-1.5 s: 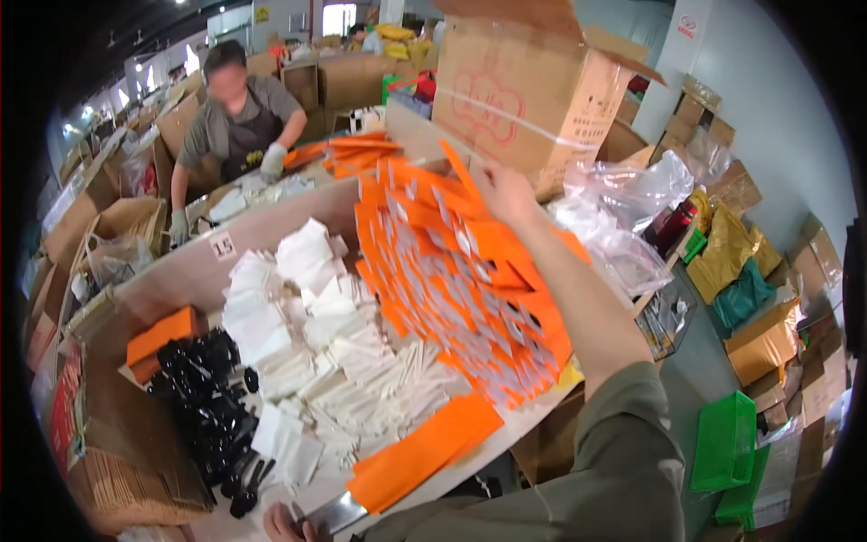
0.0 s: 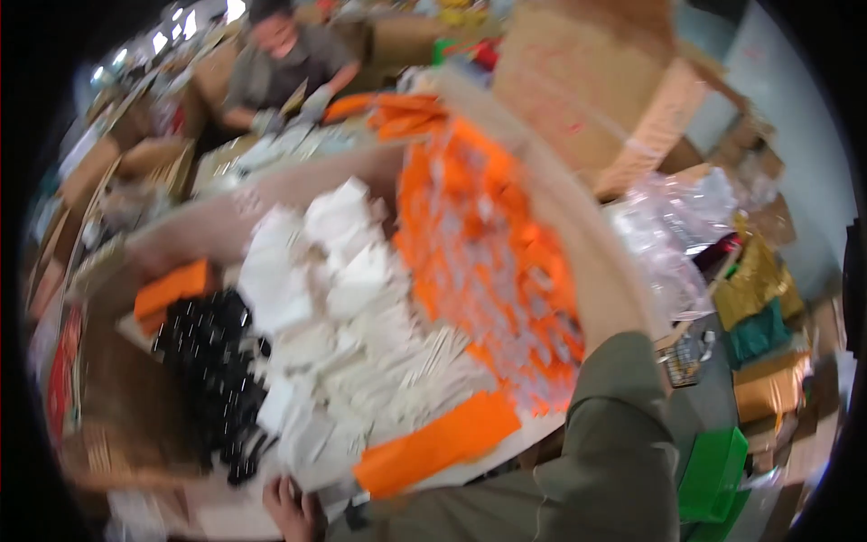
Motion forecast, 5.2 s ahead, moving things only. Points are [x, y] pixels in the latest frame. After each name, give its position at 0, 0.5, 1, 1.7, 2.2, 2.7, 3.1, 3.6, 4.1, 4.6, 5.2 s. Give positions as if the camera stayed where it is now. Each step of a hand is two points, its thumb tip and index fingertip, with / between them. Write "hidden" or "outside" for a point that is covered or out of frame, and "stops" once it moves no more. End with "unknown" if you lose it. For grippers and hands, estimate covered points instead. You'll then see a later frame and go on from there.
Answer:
metal loading tray: [336, 495] [338, 481] [327, 480] [327, 480] [327, 480] [327, 480] [327, 480] [327, 480] [333, 470] [333, 494] [389, 470]
black plastic spoon: hidden [255, 451] [269, 443] [285, 464] [333, 478] [333, 478] [333, 478] [333, 478] hidden hidden hidden
white folded napkin: hidden hidden [377, 379] [332, 480] [350, 475] [350, 475] [350, 475] [350, 475] hidden hidden hidden
orange paper sleeve: [436, 443] [436, 443] [436, 443] [436, 443] [436, 443] [436, 443] [436, 443] [436, 443] [433, 459] [440, 469] [610, 221]
left hand: [310, 498]/[285, 479] [316, 476]/[299, 457] [271, 458]/[259, 452] [280, 476]/[279, 471] [223, 448]/[218, 450] [110, 404]/[111, 407] [97, 400]/[94, 386] [281, 493]/[282, 485] [323, 467]/[300, 454] [329, 496]/[301, 465] [397, 509]/[390, 475]
right hand: [518, 154]/[512, 128] [368, 420]/[376, 407] [392, 390]/[387, 381] [350, 474]/[332, 465] [389, 475]/[370, 468] [398, 473]/[378, 468] [391, 481]/[369, 474] [397, 478]/[371, 475] [384, 483]/[373, 466] [357, 497]/[350, 491] [430, 464]/[419, 440]

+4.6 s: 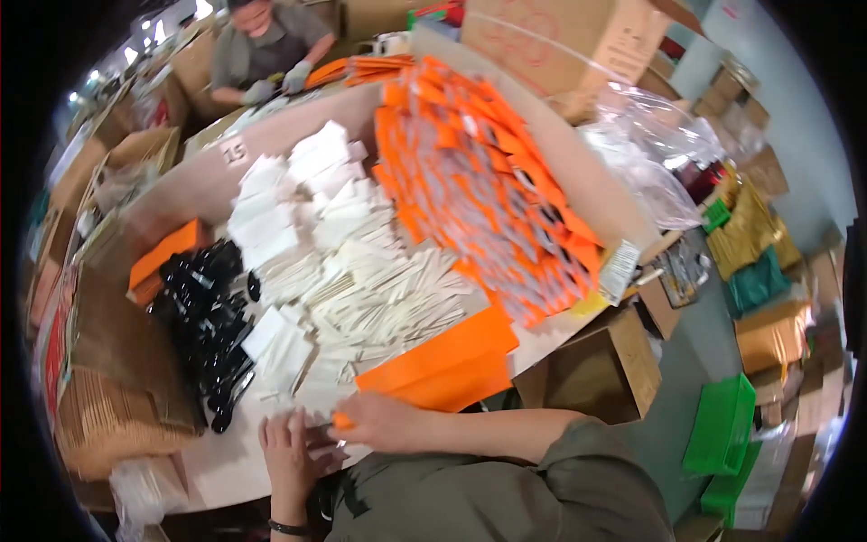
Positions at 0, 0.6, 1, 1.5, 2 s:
metal loading tray: [325, 436] [379, 395] [337, 409] [323, 438] [264, 471]
orange paper sleeve: [433, 392] [572, 137] [571, 180] stops
orange paper sleeve: [438, 348] [438, 348] [438, 348] [435, 363] [365, 395]
left hand: [325, 447]/[292, 411] [394, 446]/[384, 410] [339, 453]/[310, 427] [396, 423]/[370, 371] [320, 447]/[297, 404]
right hand: [352, 439]/[344, 432] [425, 394]/[411, 368] [376, 402]/[387, 397] [429, 368]/[437, 364] [392, 395]/[398, 384]

